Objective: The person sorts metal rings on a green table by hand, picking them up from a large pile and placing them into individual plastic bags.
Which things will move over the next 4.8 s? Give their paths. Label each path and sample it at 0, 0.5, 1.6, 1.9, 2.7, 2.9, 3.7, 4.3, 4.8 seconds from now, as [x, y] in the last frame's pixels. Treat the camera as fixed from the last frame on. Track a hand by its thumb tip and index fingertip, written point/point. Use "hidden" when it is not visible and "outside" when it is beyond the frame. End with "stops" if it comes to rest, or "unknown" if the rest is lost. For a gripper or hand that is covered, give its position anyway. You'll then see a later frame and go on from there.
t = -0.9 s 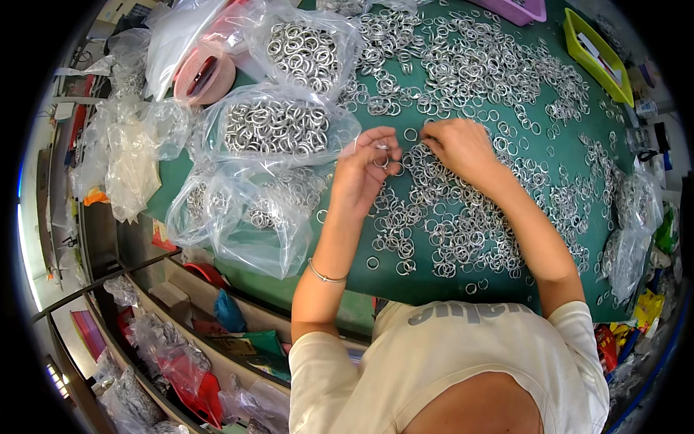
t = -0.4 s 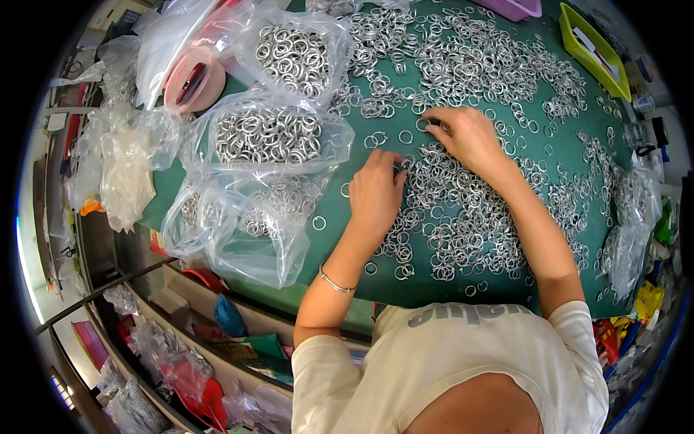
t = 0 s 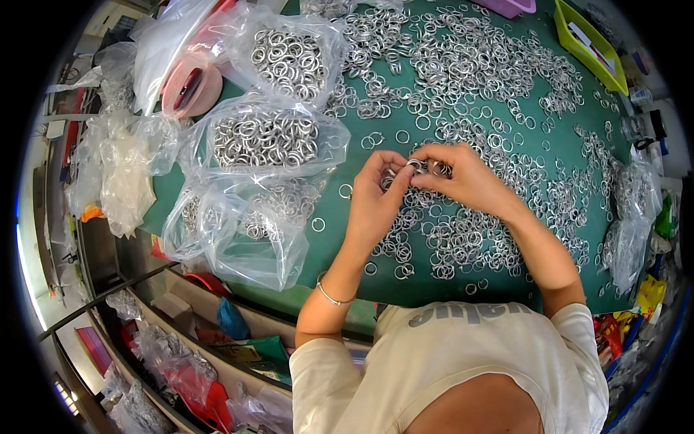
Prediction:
small bunch of silver metal rings: [415, 167] [430, 185] [459, 212] [448, 200] [439, 217] [466, 211] [467, 227] [473, 228] [472, 236]
left hand: [410, 169]/[406, 166] [416, 187]/[424, 190] [451, 207]/[447, 210] [437, 198]/[430, 191] [460, 214]/[452, 214] [461, 211]/[457, 209] [458, 228]/[470, 216] [450, 239]/[466, 227] [448, 240]/[465, 233]
right hand: [417, 181]/[414, 169] [441, 182]/[440, 188] [465, 218]/[472, 217] [459, 209]/[461, 215] [481, 197]/[477, 195] [472, 215]/[467, 210] [471, 232]/[474, 227] [476, 239]/[483, 228] [473, 248]/[478, 242]

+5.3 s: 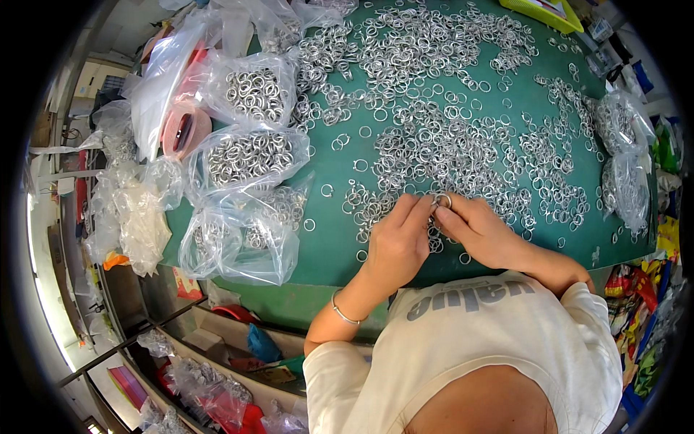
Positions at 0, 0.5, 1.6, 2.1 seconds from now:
small bunch of silver metal rings: [441, 202] [442, 213] [389, 137] [344, 140]
left hand: [420, 212]/[431, 199] [432, 217]/[435, 208] [379, 154]/[381, 137] [343, 152]/[347, 140]
right hand: [437, 213]/[443, 223] [441, 221]/[451, 218] [405, 148]/[398, 135] [368, 139]/[368, 130]

